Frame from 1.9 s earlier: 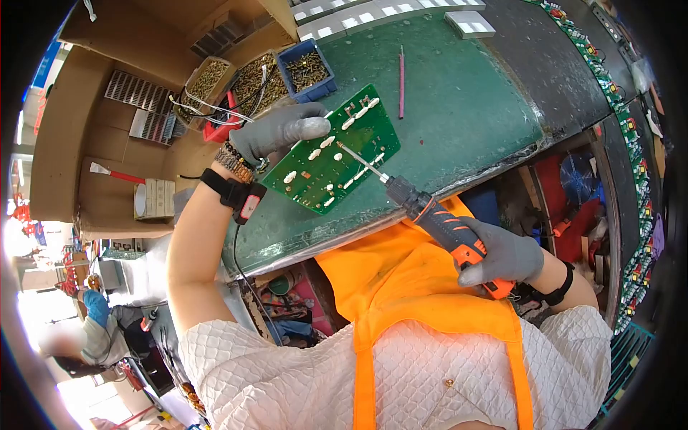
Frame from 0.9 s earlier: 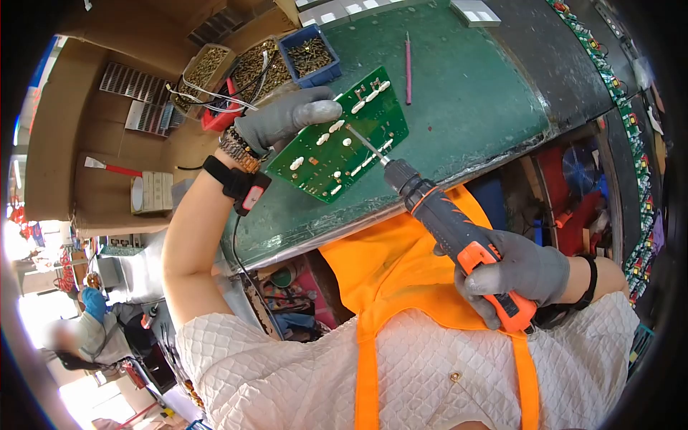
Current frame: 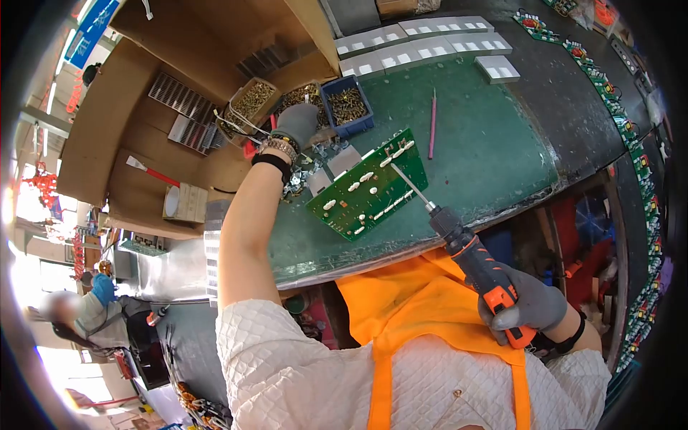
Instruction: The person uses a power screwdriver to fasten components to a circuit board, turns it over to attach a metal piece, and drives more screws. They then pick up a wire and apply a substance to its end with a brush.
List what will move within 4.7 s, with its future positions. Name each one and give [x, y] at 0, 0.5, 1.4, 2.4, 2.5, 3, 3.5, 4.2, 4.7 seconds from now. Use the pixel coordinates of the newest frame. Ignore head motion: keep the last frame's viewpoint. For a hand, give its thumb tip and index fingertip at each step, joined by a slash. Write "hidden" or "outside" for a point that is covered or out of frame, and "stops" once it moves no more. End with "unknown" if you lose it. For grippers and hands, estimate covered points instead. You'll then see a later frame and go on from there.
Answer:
orange and black power screwdriver: [473, 261] [470, 271] [453, 265] [444, 276] [442, 276] [425, 293] [442, 295] [469, 258] [473, 261]
left hand: [313, 123]/[311, 120] [315, 125]/[311, 120] [344, 166]/[348, 153] [350, 176]/[351, 139] [354, 184]/[349, 145] [353, 180]/[361, 148] [331, 137]/[332, 121] [311, 122]/[308, 118] [312, 119]/[307, 114]
right hand: [496, 328]/[477, 283] [486, 334]/[472, 291] [466, 340]/[456, 274] [459, 330]/[448, 285] [455, 329]/[446, 287] [427, 341]/[430, 327] [465, 355]/[452, 327] [491, 320]/[470, 282] [491, 324]/[477, 285]

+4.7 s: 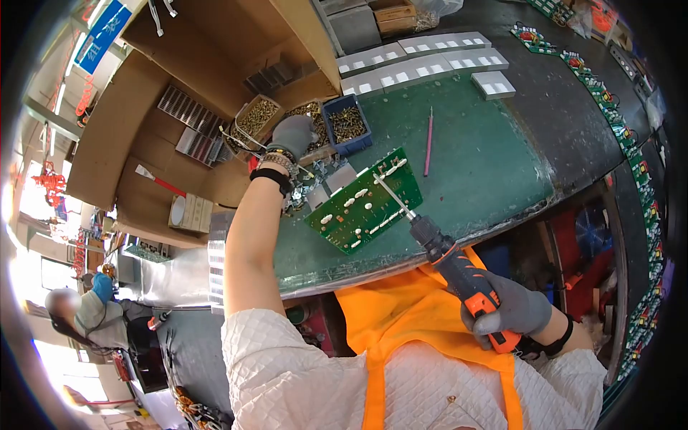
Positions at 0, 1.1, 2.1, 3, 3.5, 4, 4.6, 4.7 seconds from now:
orange and black power screwdriver: [460, 273] [437, 283] [450, 263] [486, 256] [476, 261] stops
aluminium heat sink block: hidden hidden hidden [261, 186] [375, 146] [388, 151] hidden hidden
left hand: [313, 137]/[309, 132] [322, 199]/[327, 201] [282, 273]/[291, 246] [244, 192]/[254, 170] [382, 132]/[386, 129] [410, 151]/[405, 155] stops
right hand: [477, 333]/[464, 296] [460, 345]/[443, 300] [468, 322]/[448, 270] [501, 299]/[480, 266] [484, 306]/[475, 266] [482, 299]/[471, 265] stops

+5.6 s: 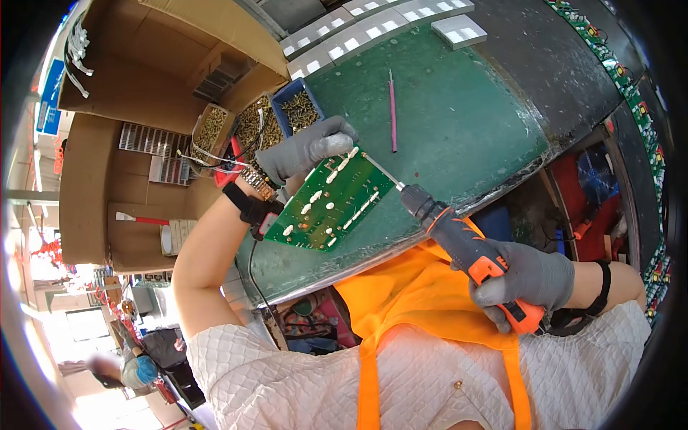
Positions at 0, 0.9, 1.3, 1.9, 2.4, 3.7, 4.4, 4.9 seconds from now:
orange and black power screwdriver: [462, 247] [461, 255] [471, 258] [455, 266] [430, 272] [443, 268] [434, 294] [425, 291]
left hand: [351, 145]/[355, 143] [334, 133]/[342, 130] [274, 135]/[275, 128] [252, 121]/[256, 120] [247, 192]/[268, 191] [324, 183]/[326, 123] [327, 179]/[328, 121] [328, 178]/[329, 125]
right hand: [476, 300]/[471, 280] [477, 306]/[470, 286] [493, 322]/[470, 271] [477, 333]/[456, 270] [453, 343]/[427, 270] [448, 314]/[437, 269] [426, 330]/[435, 314] [431, 337]/[420, 305]

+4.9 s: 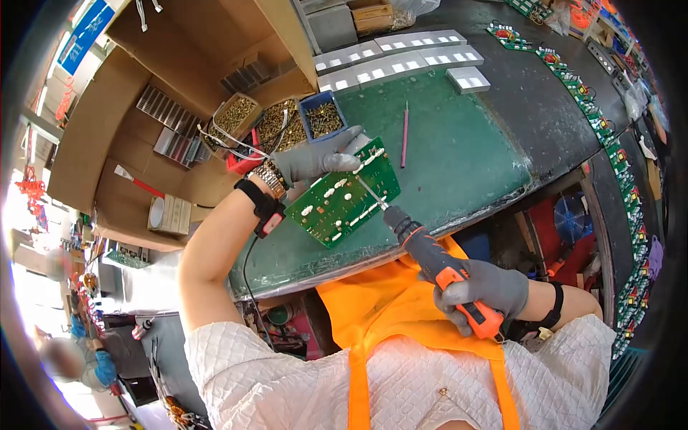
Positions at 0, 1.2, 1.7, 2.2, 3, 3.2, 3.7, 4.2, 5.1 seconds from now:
orange and black power screwdriver: [437, 264] [477, 238] [467, 258] [439, 278] [431, 294] [438, 299] [444, 298] [446, 300] [451, 302]
green circuit board: [345, 196] [372, 203] stops
aluminium heat sink block: [359, 143] [393, 181] stops
left hand: [356, 167]/[357, 130] [273, 177]/[275, 171] [295, 159]/[294, 161] [278, 179]/[282, 175] [338, 233]/[337, 217] [354, 233]/[355, 220] [365, 234]/[369, 223] [368, 236]/[369, 223] [367, 239]/[368, 229]
right hand: [448, 299]/[428, 285] [506, 258]/[466, 247] [492, 286]/[454, 267] [458, 324]/[436, 279] [446, 337]/[432, 291] [458, 342]/[432, 305] [452, 341]/[446, 297] [462, 342]/[444, 303] [482, 334]/[444, 316]

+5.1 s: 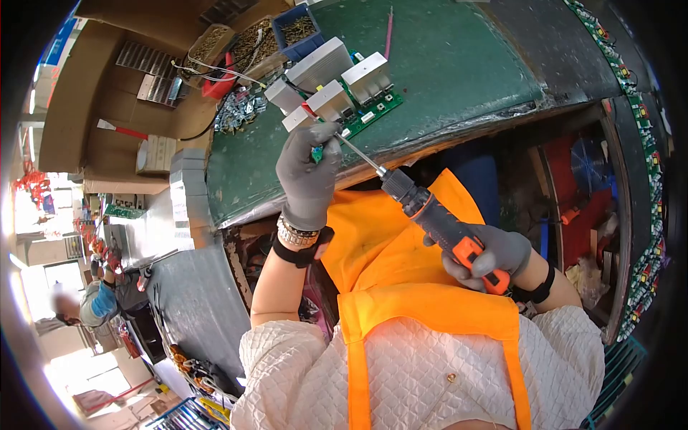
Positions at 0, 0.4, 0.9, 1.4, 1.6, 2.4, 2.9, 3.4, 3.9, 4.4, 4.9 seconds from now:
orange and black power screwdriver: [439, 224] [432, 209] [418, 203] [415, 204] [412, 204] [407, 203] [441, 190] [456, 195] [436, 190] [395, 215] [389, 216]
left hand: [331, 139]/[330, 126] [331, 131]/[320, 94] [336, 127]/[319, 83] [334, 123]/[318, 82] [334, 121]/[320, 83] [336, 122]/[320, 85] [303, 35]/[307, 28] [287, 36]/[289, 31] [261, 67]/[268, 71] [272, 157]/[281, 153] [264, 162]/[278, 158]
right hand: [477, 273]/[431, 243] [441, 257]/[430, 213] [426, 248]/[417, 209] [419, 250]/[416, 216] [416, 251]/[414, 216] [423, 244]/[402, 223] [453, 245]/[433, 206] [466, 247]/[437, 196] [448, 257]/[425, 197] [415, 271]/[400, 221] [405, 271]/[396, 222]

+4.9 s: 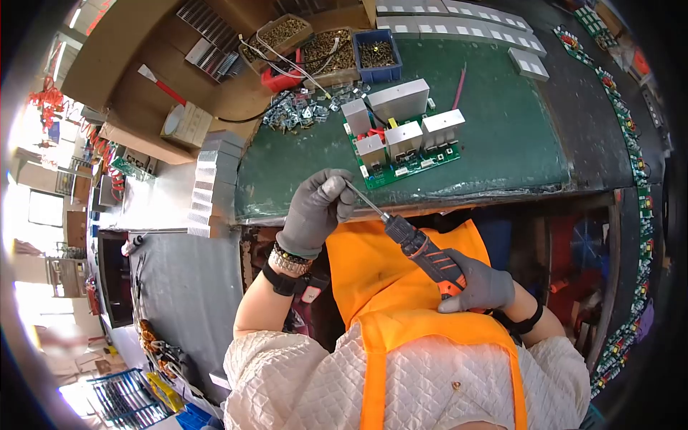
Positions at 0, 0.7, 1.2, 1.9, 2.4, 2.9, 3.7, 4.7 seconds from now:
orange and black power screwdriver: [432, 259] [435, 259] [437, 254] [430, 259] [432, 259] [418, 264] [442, 271] [471, 227]
left hand: [335, 178]/[347, 178] [318, 126]/[320, 118] [318, 100]/[323, 103] [358, 153]/[366, 147] [376, 179]/[371, 130] [369, 168]/[371, 132] [360, 150]/[359, 109] [379, 61]/[384, 51]
right hand: [440, 310]/[434, 265] [435, 312]/[433, 266] [434, 310]/[433, 263] [428, 309]/[430, 263] [430, 301]/[431, 266] [418, 310]/[408, 281] [444, 323]/[436, 285] [467, 280]/[463, 239]

